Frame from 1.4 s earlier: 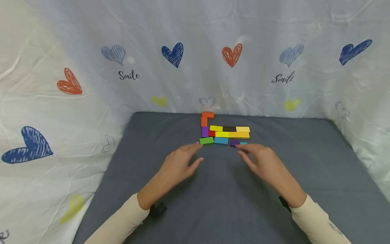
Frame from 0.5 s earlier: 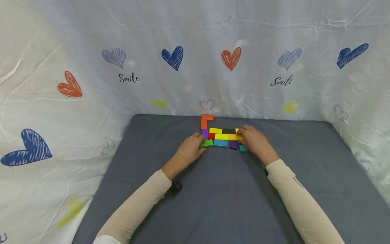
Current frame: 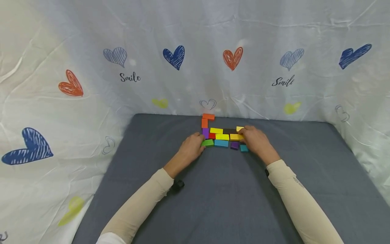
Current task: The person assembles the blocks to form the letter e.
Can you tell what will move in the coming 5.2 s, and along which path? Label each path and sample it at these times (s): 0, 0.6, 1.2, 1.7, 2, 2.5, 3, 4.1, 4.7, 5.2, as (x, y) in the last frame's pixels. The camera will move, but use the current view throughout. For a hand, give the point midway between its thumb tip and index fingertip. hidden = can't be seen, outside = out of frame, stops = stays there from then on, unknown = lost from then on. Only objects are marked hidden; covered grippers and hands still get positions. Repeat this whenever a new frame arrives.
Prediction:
green block: (207, 142) (205, 156) (207, 170) (210, 172) stops
long golden yellow block: (239, 137) (239, 149) (234, 170) (233, 172) stops
left hand: (203, 145) (202, 157) (205, 171) (207, 173) (209, 173) (210, 173) (217, 175) (228, 182) stops
right hand: (239, 138) (238, 151) (234, 172) (232, 175) (231, 176) (230, 176) (231, 175) (230, 176) (236, 159) (246, 133)

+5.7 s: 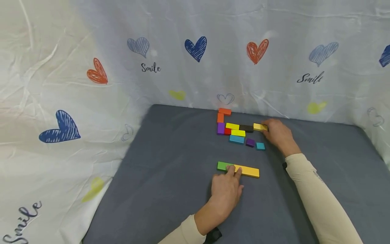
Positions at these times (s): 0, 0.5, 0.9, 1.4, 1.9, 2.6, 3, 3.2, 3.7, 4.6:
pale yellow block: (260, 127) (269, 131) (272, 136) (263, 149) (259, 158) (256, 159) (257, 160) stops
right hand: (261, 127) (269, 133) (272, 138) (263, 152) (258, 161) (258, 163) (257, 164) (257, 164) (257, 164) (252, 141)

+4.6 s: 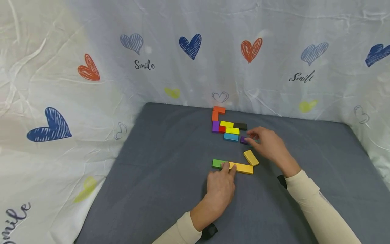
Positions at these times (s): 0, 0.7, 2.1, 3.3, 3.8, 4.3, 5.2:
light blue block: (231, 136) (231, 136) (232, 134) (236, 145) stops
right hand: (246, 138) (232, 139) (233, 136) (237, 148) (237, 149) (238, 149) (240, 147)

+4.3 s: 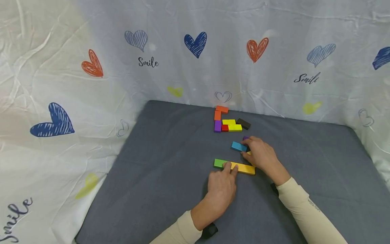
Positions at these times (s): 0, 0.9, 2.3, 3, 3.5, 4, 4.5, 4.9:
right hand: (240, 149) (243, 148) (241, 127) (236, 129) stops

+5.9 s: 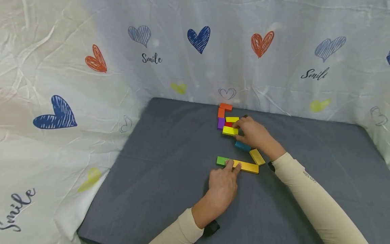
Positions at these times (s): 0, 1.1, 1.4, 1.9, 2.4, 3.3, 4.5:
bright yellow block: (230, 131) (226, 140) stops
right hand: (233, 133) (229, 142) (229, 143) (230, 143) (230, 143) (232, 137) (249, 123)

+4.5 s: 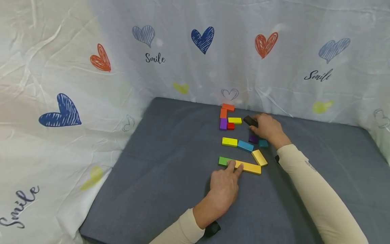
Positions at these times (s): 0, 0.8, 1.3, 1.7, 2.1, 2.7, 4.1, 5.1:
black block: (250, 121) (251, 121) (251, 124) (239, 126) (227, 133) (216, 141) (213, 146) (213, 146)
right hand: (251, 124) (254, 121) (254, 123) (242, 127) (229, 133) (218, 141) (214, 145) (215, 145)

